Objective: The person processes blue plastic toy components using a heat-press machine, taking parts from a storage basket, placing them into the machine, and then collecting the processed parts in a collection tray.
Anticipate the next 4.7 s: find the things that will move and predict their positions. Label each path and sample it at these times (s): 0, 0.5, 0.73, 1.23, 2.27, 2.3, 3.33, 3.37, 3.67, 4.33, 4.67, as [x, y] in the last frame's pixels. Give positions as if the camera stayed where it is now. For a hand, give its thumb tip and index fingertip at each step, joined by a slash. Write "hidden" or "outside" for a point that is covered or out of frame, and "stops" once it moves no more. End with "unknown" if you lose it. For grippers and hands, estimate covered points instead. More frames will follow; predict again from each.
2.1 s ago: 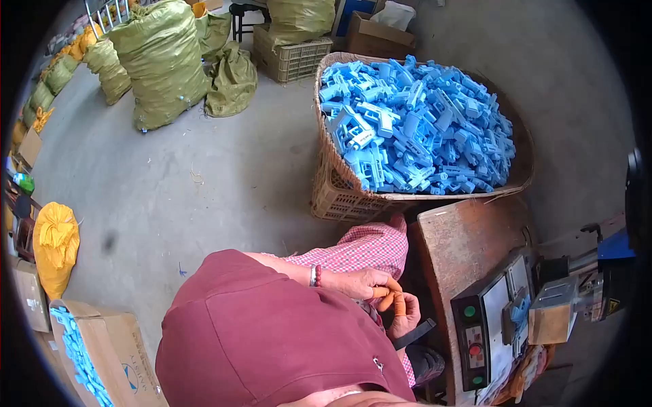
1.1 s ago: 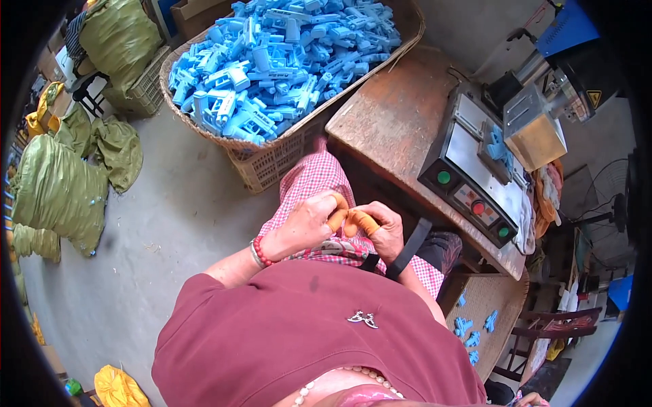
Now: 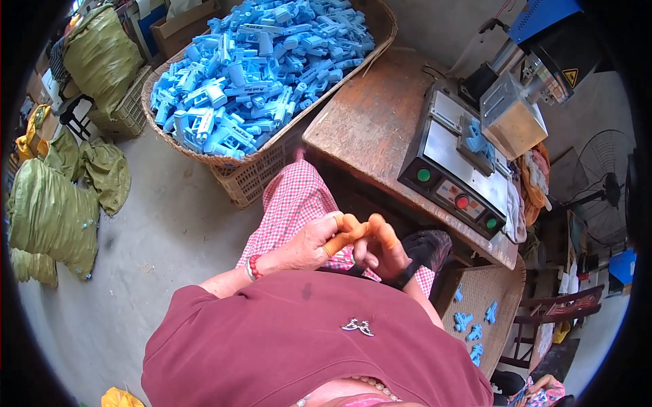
left hand: [354, 238]/[355, 236] [347, 229]/[349, 223] [343, 212]/[351, 206] [362, 195]/[382, 194] [354, 201]/[383, 204] [357, 205]/[384, 207] [379, 245]/[382, 230] [378, 242]/[377, 224] [338, 189]/[343, 166] [328, 181]/[317, 178] [333, 186]/[326, 182]
right hand: [382, 222]/[350, 231] [370, 209]/[355, 224] [368, 201]/[349, 192] [371, 206]/[341, 187] [337, 252]/[346, 202] [336, 255]/[345, 204] [344, 254]/[340, 220] [347, 248]/[346, 215] [360, 222]/[366, 224] [350, 199]/[348, 203] [373, 230]/[370, 234]

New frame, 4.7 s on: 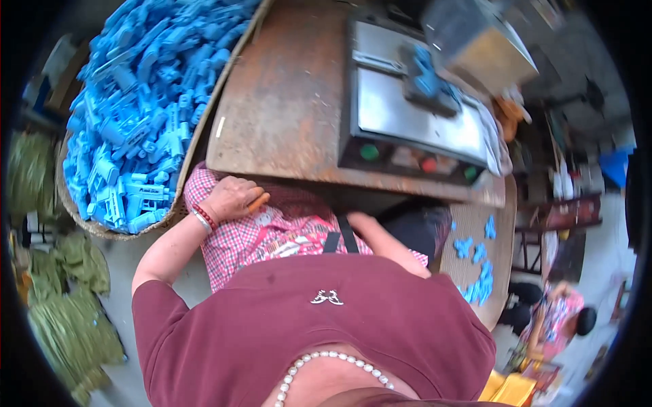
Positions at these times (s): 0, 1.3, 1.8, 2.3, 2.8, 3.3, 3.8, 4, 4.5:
blue plastic toy gun: [428, 77] hidden hidden [429, 89] [498, 265] hidden hidden hidden hidden
blue plastic toy gun: hidden hidden [371, 101] [390, 89] [439, 90] [429, 81] [429, 84] stops
blue plastic toy gun: hidden hidden hidden hidden hidden hidden hidden [222, 39] [380, 87]
left hand: [266, 201]/[257, 199] [192, 102]/[187, 87] [359, 71]/[357, 51] [370, 113]/[366, 86] [427, 83]/[425, 74] [376, 151]/[389, 117] [220, 65]/[225, 53] [222, 48]/[226, 27] [364, 100]/[350, 70]
right hand: [334, 208]/[333, 210] [483, 175]/[486, 167] [458, 107]/[456, 97] [447, 94]/[453, 89] [504, 202]/[512, 197] [466, 171]/[477, 163] [470, 176]/[478, 167] [477, 166]/[487, 158] [442, 93]/[444, 86]

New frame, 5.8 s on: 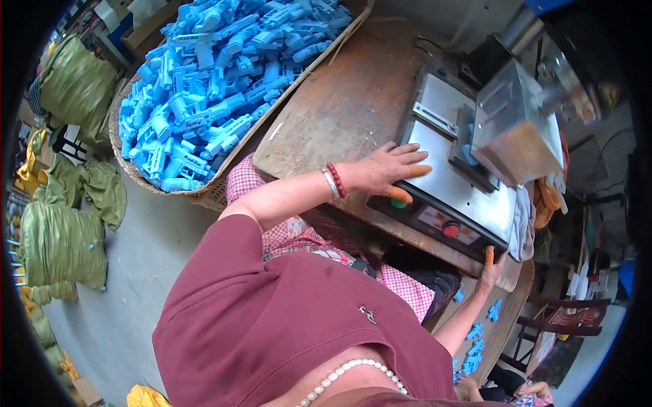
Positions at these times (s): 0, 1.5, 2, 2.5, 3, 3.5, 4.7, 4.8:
blue plastic toy gun: [470, 146] [537, 314] hidden hidden hidden hidden hidden hidden
blue plastic toy gun: hidden [477, 143] [481, 150] [504, 183] [527, 223] [544, 267] hidden hidden
blue plastic toy gun: hidden hidden hidden hidden [418, 167] [434, 219] [485, 162] [481, 154]
left hand: [404, 189]/[423, 160] [465, 153]/[470, 142] [410, 200]/[430, 166] [255, 65]/[256, 55] [411, 133]/[424, 133] [431, 226]/[449, 202] [465, 165]/[472, 147] [440, 190]/[456, 162]
right hand: [490, 247]/[503, 244] [524, 319]/[534, 318] [484, 250]/[499, 247] [500, 261]/[510, 260] [496, 183]/[499, 176] [532, 262]/[541, 258] [496, 245]/[510, 244] [490, 251]/[503, 247]

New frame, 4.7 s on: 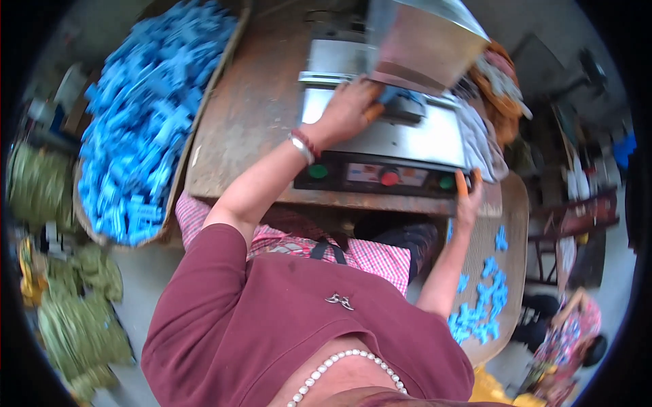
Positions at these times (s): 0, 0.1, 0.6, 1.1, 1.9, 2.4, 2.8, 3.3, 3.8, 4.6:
blue plastic toy gun: hidden hidden hidden [330, 108] [403, 94] [396, 96] [390, 96] [383, 98] [512, 276] hidden
blue plastic toy gun: hidden hidden hidden hidden hidden hidden [215, 65] [331, 107] [405, 97] hidden
left hand: [375, 108]/[377, 88] [358, 144]/[363, 110] [206, 121]/[197, 98] [315, 130]/[313, 105] [388, 97]/[389, 82] [281, 109]/[277, 82] [207, 54]/[211, 43] [325, 133]/[320, 100] [391, 93]/[389, 78] [204, 103]/[194, 100]
right hand: [458, 175]/[475, 168] [455, 184]/[469, 174] [470, 192]/[486, 185] [440, 120]/[439, 110] [497, 196]/[512, 190] [460, 185]/[475, 175] [476, 170]/[487, 161] [420, 101]/[422, 93] [520, 224]/[532, 219] [472, 188]/[483, 178]

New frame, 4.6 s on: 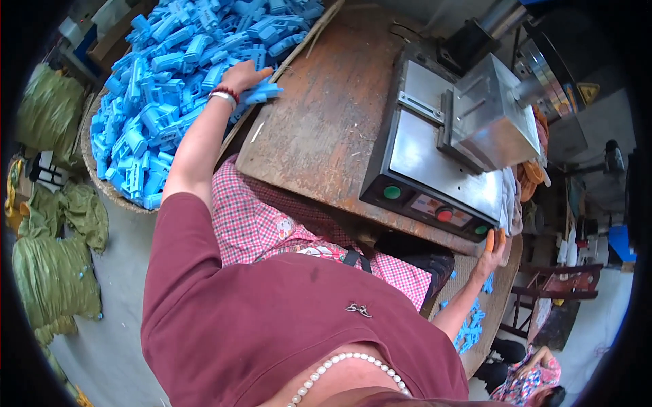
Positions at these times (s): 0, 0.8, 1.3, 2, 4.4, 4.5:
blue plastic toy gun: hidden [445, 130] [543, 266] hidden hidden hidden
blue plastic toy gun: [255, 95] [459, 148] [493, 160] hidden hidden hidden
left hand: [268, 76]/[254, 69] [394, 149]/[404, 129] [452, 138]/[459, 128] [270, 94]/[255, 78] [380, 165]/[386, 136] [245, 72]/[233, 61]
right hand: [491, 233]/[501, 227] [473, 143]/[480, 138] [545, 265]/[555, 264] [491, 239]/[502, 235] [480, 228]/[491, 223] [480, 231]/[492, 225]

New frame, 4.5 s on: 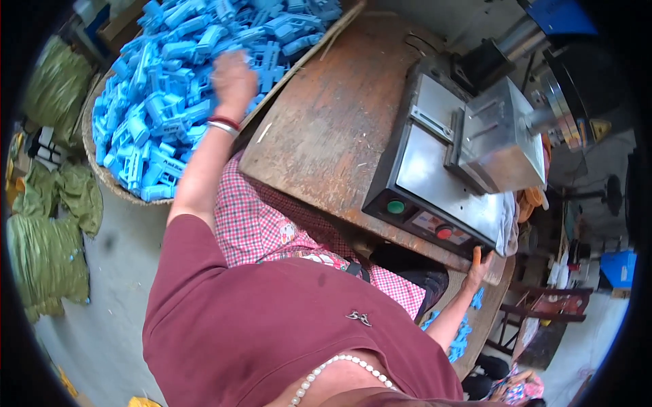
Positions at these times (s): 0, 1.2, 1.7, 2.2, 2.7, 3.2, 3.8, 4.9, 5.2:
blue plastic toy gun: hidden [461, 139] [470, 153] [497, 188] [521, 227] [540, 266] hidden hidden hidden
blue plastic toy gun: hidden hidden hidden hidden [262, 58] [471, 154] [469, 149] [477, 164] [538, 298]
blue plastic toy gun: hidden hidden hidden hidden hidden hidden hidden [447, 148] [478, 165]
left hand: [256, 67]/[246, 55] [444, 145]/[451, 130] [396, 199]/[418, 170] [241, 80]/[244, 64] [254, 73]/[252, 56] [461, 151]/[458, 137] [394, 203]/[419, 176] [413, 163]/[422, 141] [463, 155]/[466, 147]
right hand: [476, 247]/[488, 242] [514, 218]/[526, 218] [467, 242]/[482, 238] [481, 255]/[493, 252] [485, 186]/[485, 180] [538, 276]/[545, 275] [470, 240]/[483, 237] [485, 167]/[494, 163] [530, 285]/[542, 287]

